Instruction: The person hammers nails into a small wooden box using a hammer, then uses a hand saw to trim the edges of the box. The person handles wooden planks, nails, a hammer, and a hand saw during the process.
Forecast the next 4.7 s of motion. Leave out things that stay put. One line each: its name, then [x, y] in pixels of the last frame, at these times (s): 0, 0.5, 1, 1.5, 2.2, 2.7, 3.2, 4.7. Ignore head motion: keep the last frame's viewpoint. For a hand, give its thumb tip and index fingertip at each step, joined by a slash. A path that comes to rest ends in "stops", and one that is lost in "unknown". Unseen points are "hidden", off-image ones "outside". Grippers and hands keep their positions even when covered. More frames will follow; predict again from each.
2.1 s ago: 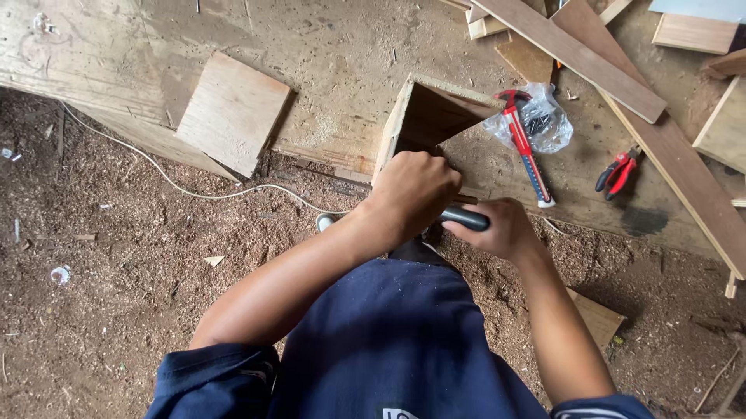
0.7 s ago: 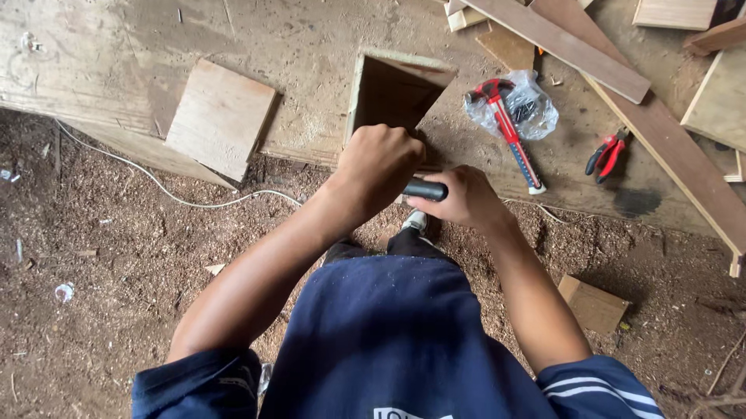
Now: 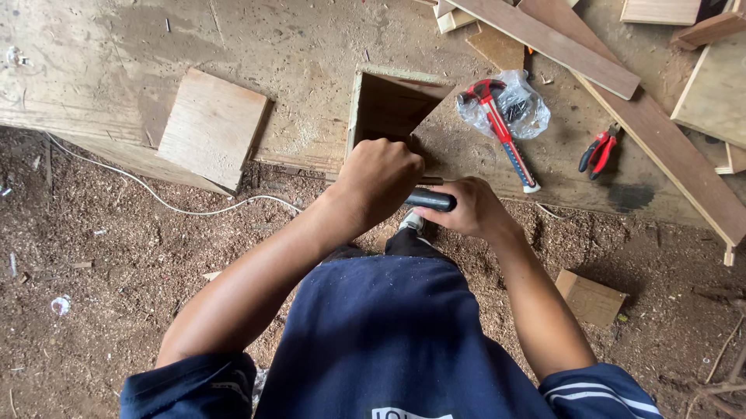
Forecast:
small open plywood box: [392, 122] [393, 123] [395, 119] [388, 124] [386, 119] [379, 115] stops
hand saw with black handle: [415, 197] [430, 200] [421, 194] [411, 197] [404, 195] [399, 196] [438, 203] [403, 193]
left hand: [400, 177]/[397, 182] [403, 170]/[398, 178] [402, 173]/[396, 179] [399, 177]/[394, 181] [396, 172]/[392, 178] [392, 168]/[390, 174] [393, 162]/[389, 170] [397, 164]/[393, 173]
right hand: [419, 212]/[422, 196] [465, 215]/[486, 212] [429, 203]/[439, 196] [417, 213]/[432, 208] [408, 207]/[426, 204] [420, 217]/[432, 214] [491, 223]/[511, 228] [422, 216]/[451, 217]

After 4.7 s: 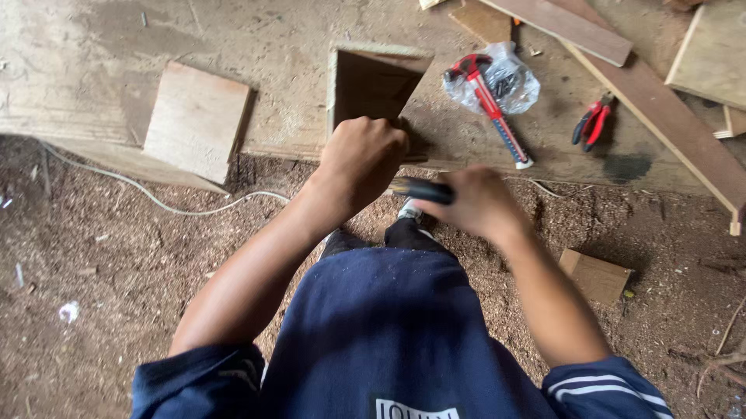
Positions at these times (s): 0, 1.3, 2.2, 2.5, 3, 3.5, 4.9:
small open plywood box: [371, 102] [382, 107] [412, 129] [413, 138] [405, 131] [356, 121] [328, 71]
hand saw with black handle: [397, 185] [401, 193] [398, 187] [405, 192] [428, 197] [541, 210] [474, 134]
left hand: [389, 156]/[385, 165] [393, 156]/[388, 162] [399, 135]/[425, 57] [437, 94]/[408, 82] [420, 64]/[397, 75] [305, 87]/[303, 90] [265, 60]/[261, 73]
right hand: [417, 207]/[446, 207] [412, 211]/[427, 204] [439, 204]/[445, 184] [436, 204]/[437, 176] [501, 227]/[510, 212] [616, 241]/[619, 238] [518, 160]/[516, 172]

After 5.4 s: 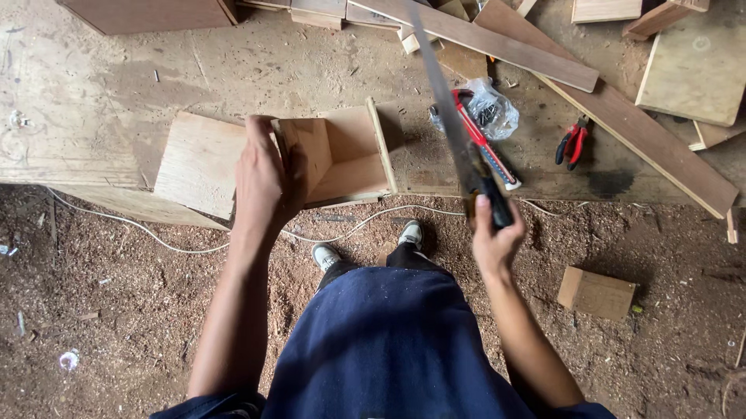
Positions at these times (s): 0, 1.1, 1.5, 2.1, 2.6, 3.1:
small open plywood box: [336, 157] [381, 212] [379, 225] [391, 234] stops
hand saw with black handle: [455, 130] [417, 146] [406, 159] [407, 161] [400, 155] [401, 163]
left hand: [289, 145]/[273, 117] [347, 250]/[341, 241] [342, 248]/[340, 248] [365, 153]/[358, 150] stops
right hand: [484, 201]/[482, 201] [444, 220]/[444, 225] [433, 229]/[440, 232] [434, 241]/[438, 247] [432, 269]/[436, 247] [440, 248]/[441, 233]

